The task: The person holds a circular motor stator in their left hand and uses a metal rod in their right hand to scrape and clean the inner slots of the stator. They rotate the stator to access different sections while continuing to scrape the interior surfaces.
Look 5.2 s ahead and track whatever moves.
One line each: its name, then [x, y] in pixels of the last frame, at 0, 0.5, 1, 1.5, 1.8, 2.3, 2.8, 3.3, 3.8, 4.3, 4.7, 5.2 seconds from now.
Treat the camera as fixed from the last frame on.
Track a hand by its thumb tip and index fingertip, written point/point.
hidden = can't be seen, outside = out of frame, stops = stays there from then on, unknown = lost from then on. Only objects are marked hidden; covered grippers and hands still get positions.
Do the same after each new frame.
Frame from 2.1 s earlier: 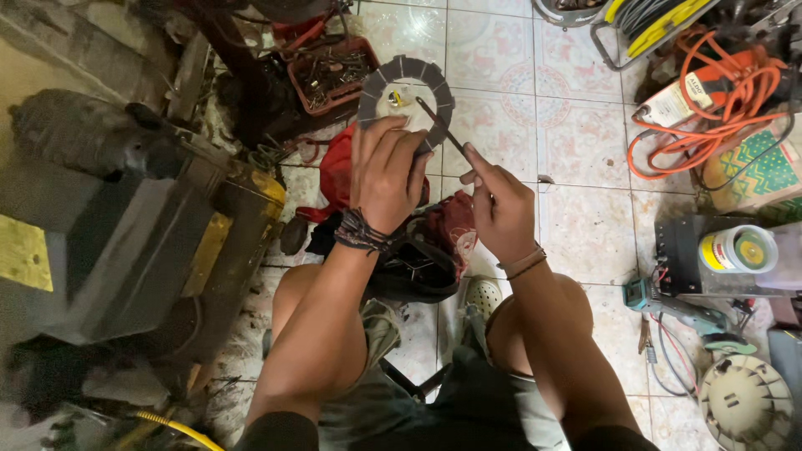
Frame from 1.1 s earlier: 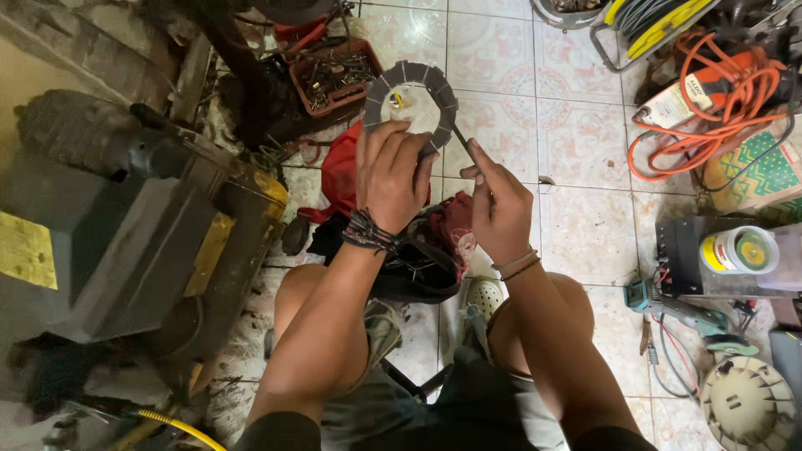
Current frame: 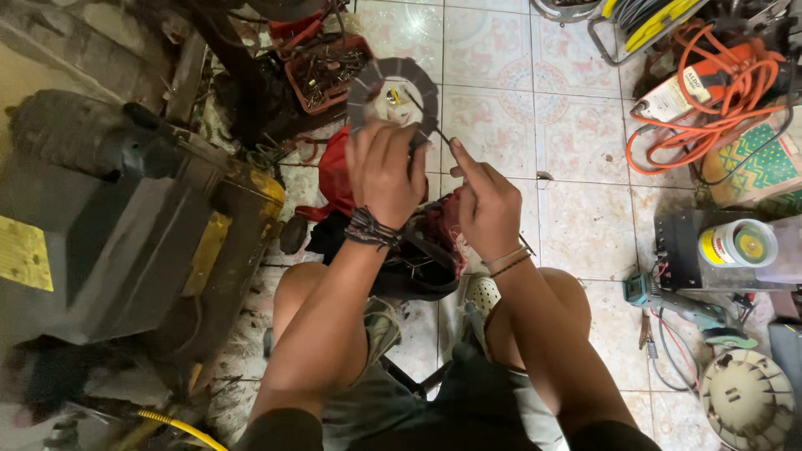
dark segmented ring (stator): [393, 103] [353, 81] [451, 120] [471, 119] [463, 120] [460, 122] [457, 120] [455, 121] [437, 109] [433, 110] [427, 106] [426, 104]
thin metal hacksaw blade: [439, 132] [471, 130] [504, 150] [505, 153] [495, 154] [493, 154] [492, 153] [493, 154] [441, 141] [435, 144] stops
left hand: [427, 142]/[415, 128] [386, 127]/[377, 111] [451, 165]/[457, 151] [446, 157]/[432, 151] [444, 172]/[437, 182] [433, 159]/[442, 179] [425, 152]/[439, 167] [442, 159]/[448, 172] [420, 150]/[427, 169] [415, 151]/[421, 168] [417, 146]/[424, 164] [419, 145]/[425, 161]
right hand: [476, 177]/[456, 144] [490, 171]/[481, 134] [489, 145]/[474, 144] [490, 149]/[475, 147] [482, 150]/[467, 147] [479, 150]/[464, 149] [478, 151]/[472, 161] [478, 155]/[470, 161] [459, 154]/[445, 186] [456, 166]/[448, 195] stops

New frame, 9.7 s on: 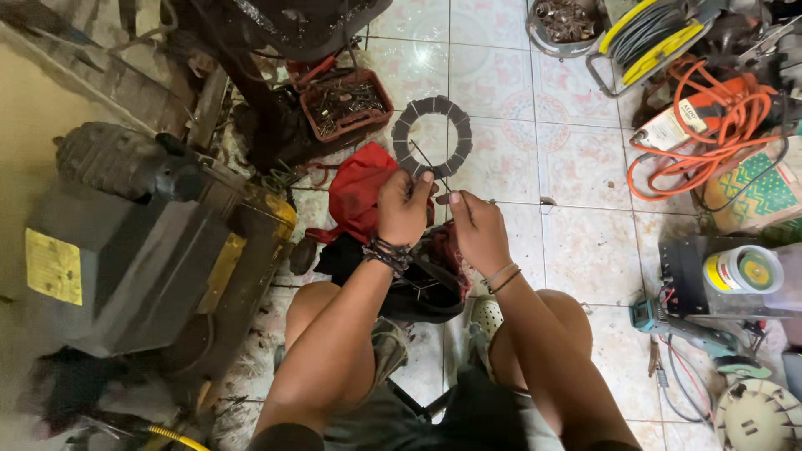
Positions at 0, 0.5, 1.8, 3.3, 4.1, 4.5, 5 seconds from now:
right hand: [456, 195]/[457, 220] [457, 196]/[455, 220] [457, 194]/[457, 221] [450, 196]/[444, 209] [447, 196]/[440, 205] [451, 197]/[446, 204] [450, 201]/[446, 208]

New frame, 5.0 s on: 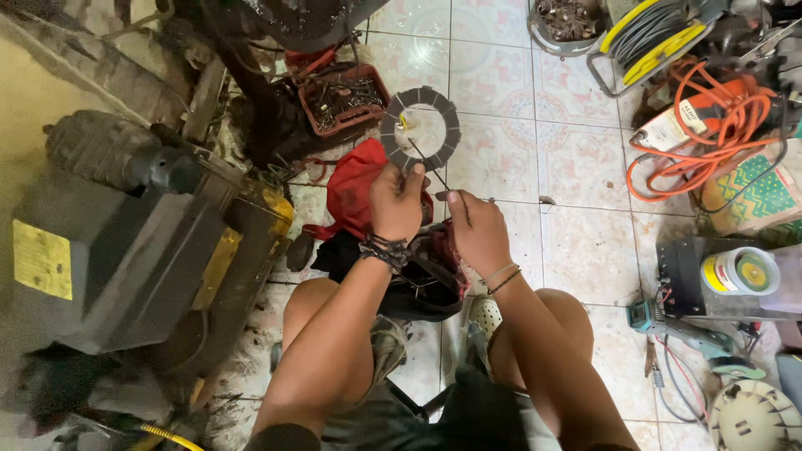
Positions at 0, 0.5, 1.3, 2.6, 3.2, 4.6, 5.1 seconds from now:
dark segmented ring (stator): [420, 129] [424, 131] [431, 135] [436, 135] [432, 136] [403, 110] [422, 116]
thin metal hacksaw blade: [434, 170] [434, 167] [433, 161] [431, 149] [435, 162] [451, 157] [439, 162]
left hand: [411, 166]/[418, 182] [414, 168]/[418, 183] [423, 172]/[424, 189] [427, 170]/[422, 189] [421, 170]/[423, 190] [399, 150]/[407, 160] [417, 158]/[425, 170]
right hand: [452, 195]/[447, 203] [449, 189]/[442, 203] [453, 188]/[446, 191] [452, 183]/[445, 190] [452, 188]/[447, 196] [476, 190]/[455, 192] [461, 189]/[450, 206]

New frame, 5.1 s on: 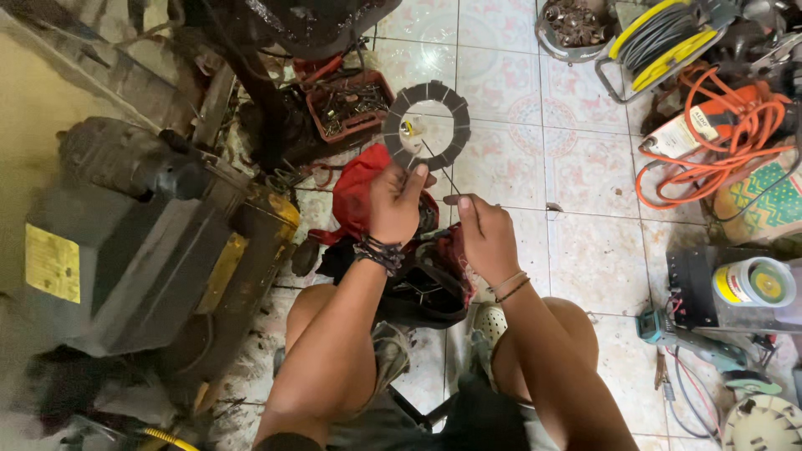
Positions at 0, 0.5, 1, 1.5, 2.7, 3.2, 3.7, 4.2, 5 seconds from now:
dark segmented ring (stator): [426, 125] [422, 125] [420, 129] [448, 145] [410, 129] [430, 139] [389, 123] [421, 123] [422, 128]
thin metal hacksaw blade: [442, 170] [440, 174] [438, 178] [443, 165] [434, 180] [435, 169] [428, 184] [464, 163] [440, 173]
left hand: [421, 167]/[429, 179] [415, 165]/[423, 176] [414, 168]/[422, 181] [439, 181]/[438, 194] [405, 167]/[413, 181] [424, 174]/[428, 189] [388, 161]/[395, 172] [416, 161]/[420, 171] [411, 167]/[417, 181]
right hand: [464, 198]/[454, 215] [461, 199]/[453, 220] [458, 205]/[451, 211] [462, 192]/[456, 210] [454, 207]/[450, 213] [454, 200]/[449, 208] [450, 211]/[447, 221] [486, 199]/[461, 191] [459, 199]/[450, 209]

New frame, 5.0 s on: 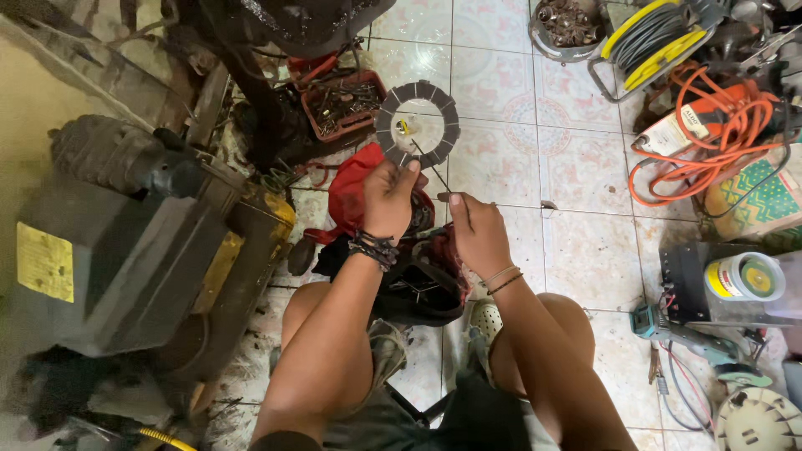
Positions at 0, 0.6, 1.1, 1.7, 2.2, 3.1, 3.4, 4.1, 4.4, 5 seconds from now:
dark segmented ring (stator): [417, 125] [434, 137] [410, 130] [434, 142] [409, 131] [404, 120] [443, 136] [424, 130] [418, 129] [427, 139]
left hand: [407, 165]/[413, 178] [424, 174]/[429, 190] [407, 166]/[413, 184] [421, 177]/[422, 195] [402, 170]/[407, 184] [401, 158]/[408, 170] [422, 162]/[424, 175] [419, 169]/[427, 185] [416, 169]/[423, 184] [421, 174]/[426, 190]
right hand: [454, 195]/[445, 206] [454, 195]/[447, 205] [447, 201]/[443, 218] [450, 193]/[444, 204] [447, 202]/[443, 218] [471, 194]/[457, 212] [464, 194]/[455, 210] [454, 197]/[450, 212] stops

